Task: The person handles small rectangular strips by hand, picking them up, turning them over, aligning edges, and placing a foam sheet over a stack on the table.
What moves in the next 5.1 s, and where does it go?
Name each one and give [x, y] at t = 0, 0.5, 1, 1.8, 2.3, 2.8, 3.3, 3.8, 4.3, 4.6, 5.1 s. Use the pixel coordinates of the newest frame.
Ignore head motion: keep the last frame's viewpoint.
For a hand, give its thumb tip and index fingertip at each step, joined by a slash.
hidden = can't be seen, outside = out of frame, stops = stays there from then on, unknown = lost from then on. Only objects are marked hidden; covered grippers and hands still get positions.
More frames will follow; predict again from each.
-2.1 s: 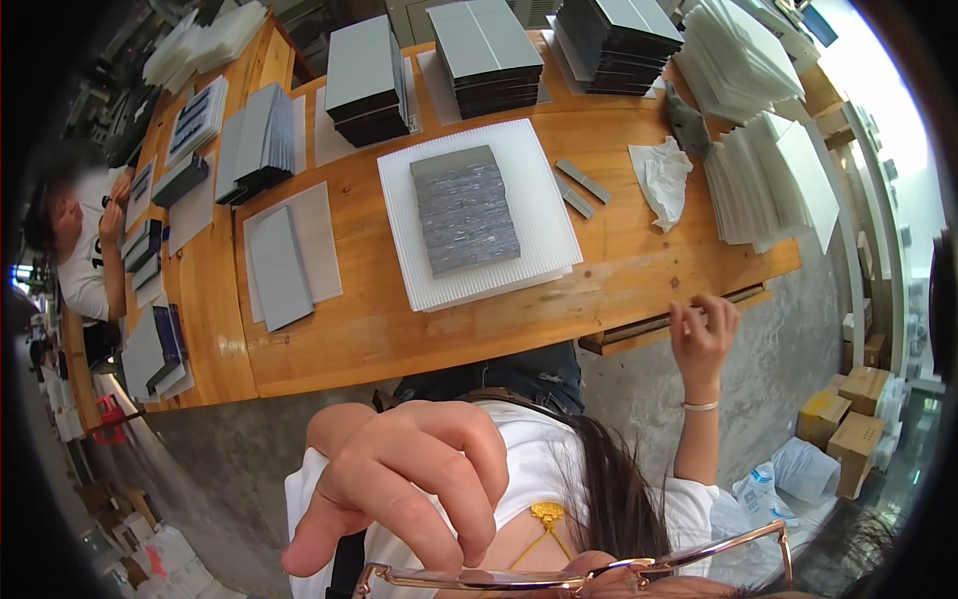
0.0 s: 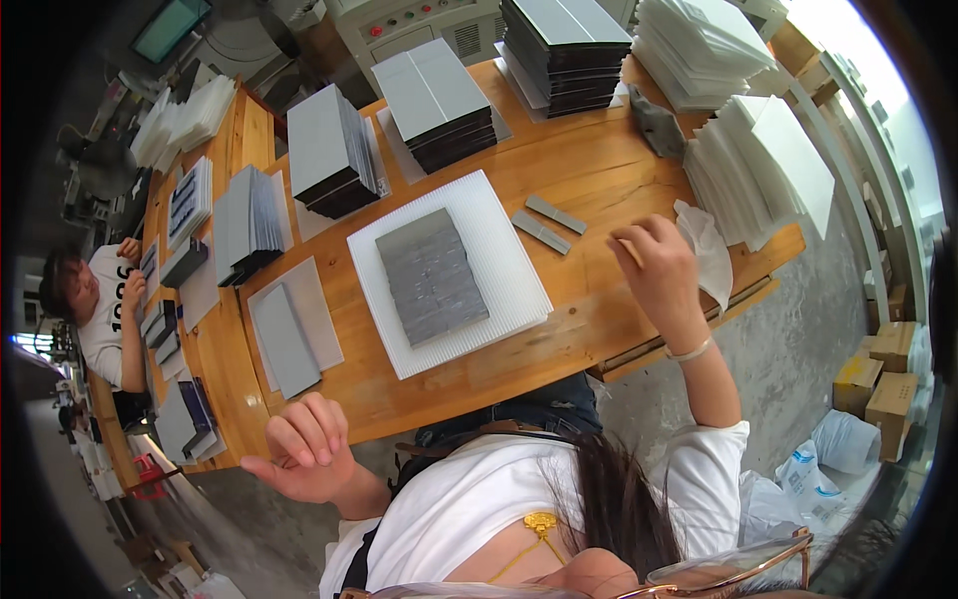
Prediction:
small stack of gray strips: [540, 232] [534, 222] [535, 219] [535, 219] [536, 227] [536, 230] [535, 231] [535, 236] [556, 242] [512, 341] [492, 353]
thin blue strip: hidden hidden [533, 241] [558, 212] [575, 192] stops
left hand: [242, 467]/[309, 471] [237, 410]/[300, 423] [240, 394]/[301, 410] [239, 390]/[297, 408] [243, 381]/[301, 398] unknown
right hand: [625, 240]/[636, 234] [547, 251]/[559, 237] [552, 245]/[561, 233] [593, 220]/[599, 210] [556, 252]/[563, 241] [561, 257]/[567, 248] [557, 243]/[564, 234] [554, 248]/[567, 235] [574, 267]/[578, 255] [541, 364]/[540, 340] [523, 371]/[525, 353]

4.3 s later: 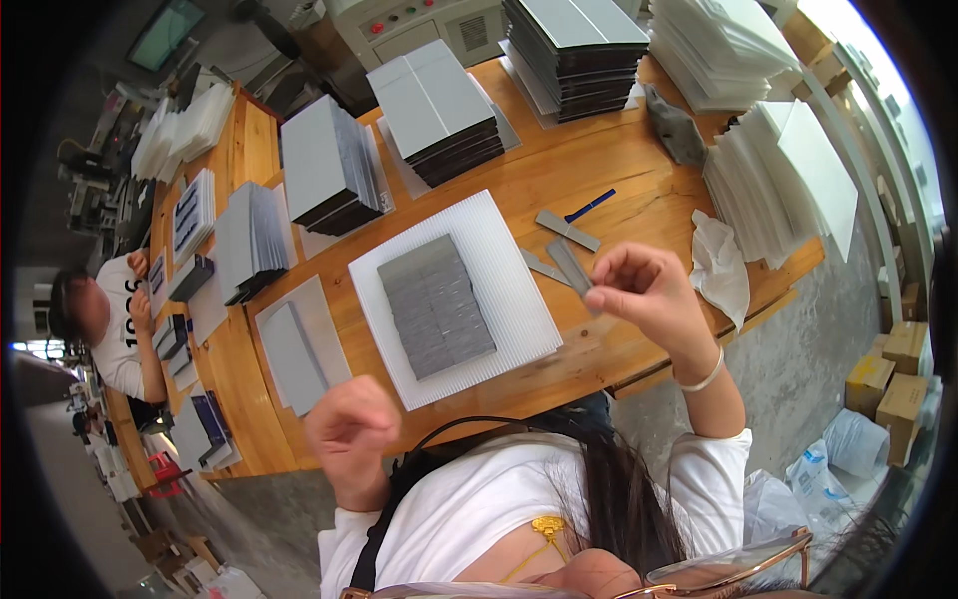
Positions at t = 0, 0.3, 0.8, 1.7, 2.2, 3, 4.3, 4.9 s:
small stack of gray strips: [570, 270] [520, 384] [500, 392] [376, 399] [347, 361] [357, 361] [373, 361] [350, 361]
white foam sheet: [814, 168] [814, 168] [814, 168] [814, 158] [619, 217] [537, 322] [531, 307] [450, 300]
left hand: [364, 435]/[377, 419] [519, 414]/[524, 352] [508, 414]/[524, 381] [366, 404]/[378, 393] [336, 364]/[350, 350] [351, 361]/[365, 349] [368, 360]/[380, 344] [342, 362]/[355, 349]
right hand: [588, 297]/[593, 282] [549, 406]/[550, 380] [532, 409]/[534, 389] [797, 182]/[822, 159] [690, 269]/[677, 251] [592, 327]/[599, 300] [596, 296]/[596, 270] [535, 302]/[480, 318]

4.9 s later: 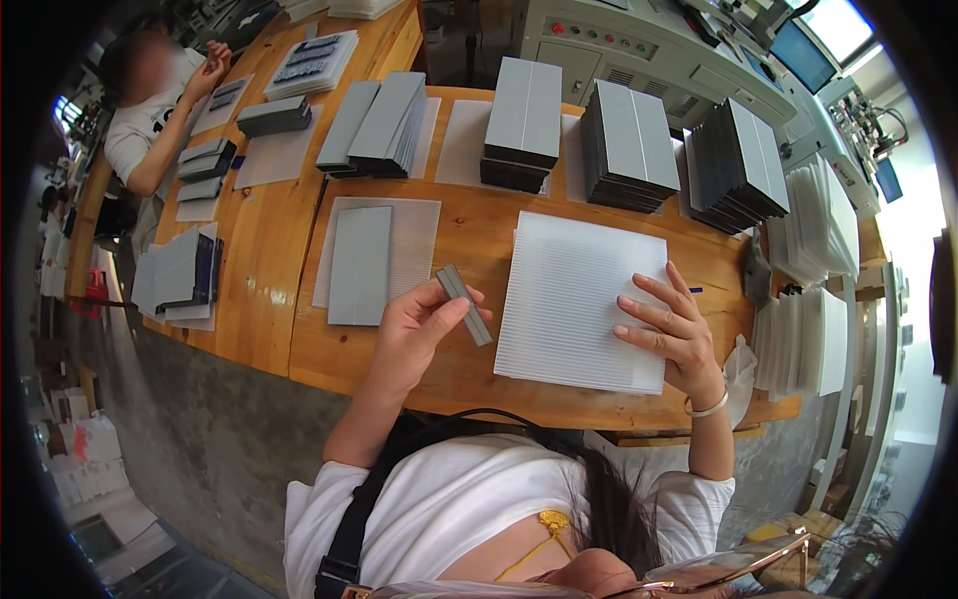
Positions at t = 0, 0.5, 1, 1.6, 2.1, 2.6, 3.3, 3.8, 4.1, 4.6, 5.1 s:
small stack of gray strips: [464, 304] [477, 304] [525, 297] [496, 296] [497, 298] [520, 366] [599, 452] [658, 406] [659, 399] [676, 416] [667, 428]
left hand: [460, 301]/[475, 296] [477, 300]/[492, 295] [530, 312]/[542, 294] [497, 296]/[512, 277] [497, 296]/[512, 279] [519, 366]/[530, 354] [600, 456]/[605, 440] [628, 440]/[638, 426] [631, 415]/[637, 403] [661, 435]/[661, 422] [648, 440]/[654, 422]
right hand: [642, 339]/[614, 331] [657, 322]/[631, 314] [547, 328]/[557, 310] [617, 253]/[618, 240] [603, 258]/[600, 235] [533, 412]/[536, 366] [578, 475]/[611, 455] [627, 407]/[678, 399] [631, 408]/[675, 400] [652, 442]/[673, 423] [648, 440]/[660, 429]

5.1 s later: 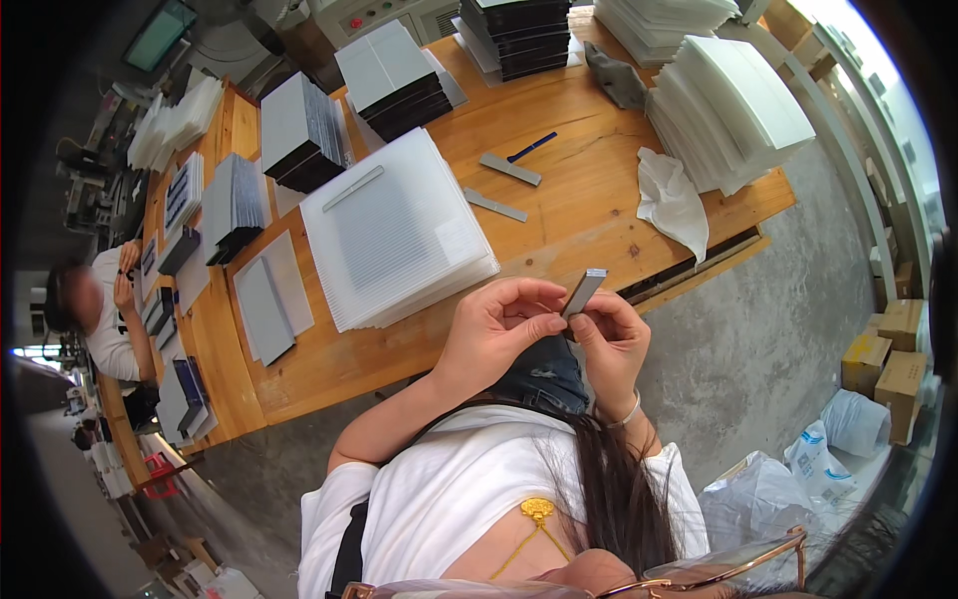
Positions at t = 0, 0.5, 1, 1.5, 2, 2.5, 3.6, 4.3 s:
small stack of gray strips: [582, 295] [563, 321] [579, 300] [577, 308] [574, 286] [574, 277] [570, 273] [582, 269]
left hand: [555, 321]/[557, 297] [560, 329]/[574, 311] [559, 337]/[556, 320] [555, 335]/[555, 319] [556, 315]/[557, 302] [557, 303]/[558, 292] [554, 300]/[553, 289] [569, 307]/[568, 294]
right hand: [570, 320]/[578, 301] [562, 347]/[555, 331] [572, 328]/[573, 311] [565, 331]/[570, 317] [568, 314]/[571, 302] [572, 301]/[575, 287] [567, 297]/[567, 285] [582, 296]/[575, 288]

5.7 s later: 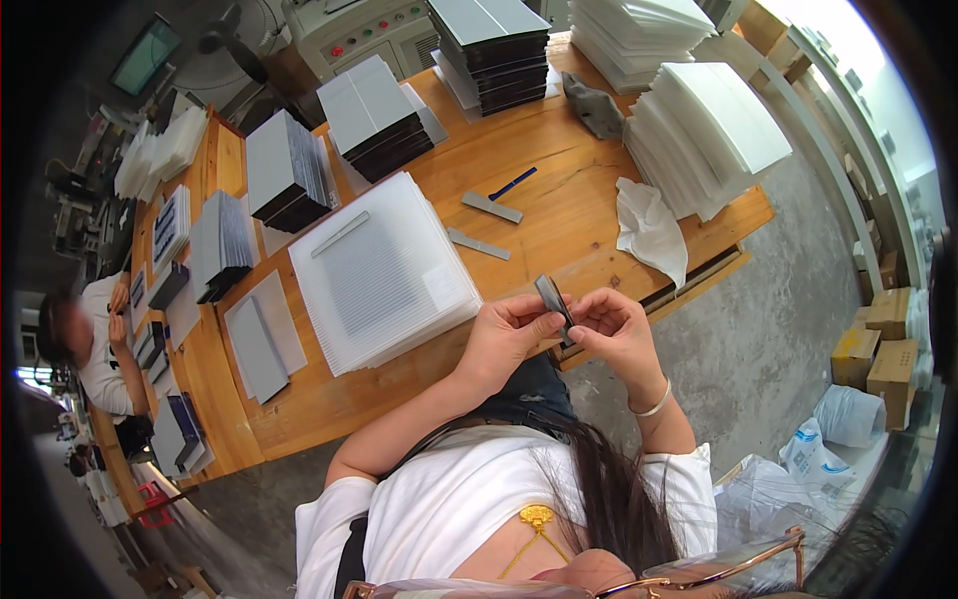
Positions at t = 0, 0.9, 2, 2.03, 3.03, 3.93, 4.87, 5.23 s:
small stack of gray strips: [554, 305] [559, 317] [554, 319] [554, 319] [559, 319] [566, 311] [581, 322] [580, 327]
left hand: [560, 318]/[567, 299] [565, 327]/[567, 303] [533, 332]/[536, 319] [534, 331]/[536, 318] [551, 331]/[545, 325] [553, 335]/[547, 326] [559, 356]/[561, 341] [559, 354]/[559, 344]
right hand: [574, 332]/[579, 309] [600, 318]/[593, 298] [586, 324]/[589, 315] [585, 325]/[588, 315] [551, 341]/[581, 303] [553, 342]/[598, 305] [572, 350]/[578, 335] [572, 355]/[576, 339]

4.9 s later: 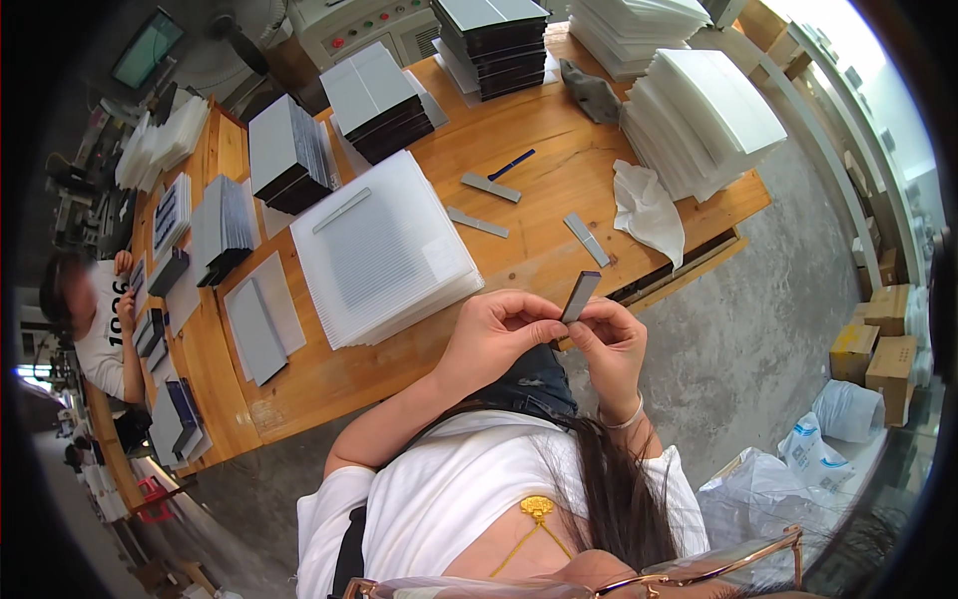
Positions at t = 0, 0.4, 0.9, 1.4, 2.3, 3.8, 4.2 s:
small stack of gray strips: [579, 297] [578, 302] [575, 282] [582, 282] [574, 290] [557, 341] [558, 336]
left hand: [558, 330]/[560, 316] [557, 328]/[558, 319] [554, 312]/[557, 303] [560, 310]/[562, 302] [559, 324]/[559, 315] [554, 334]/[567, 317] [547, 316]/[562, 298]
right hand: [571, 325]/[576, 309] [571, 329]/[574, 314] [572, 315]/[573, 303] [576, 315]/[577, 308] [571, 323]/[572, 302] [561, 377]/[551, 365] [558, 370]/[554, 356]

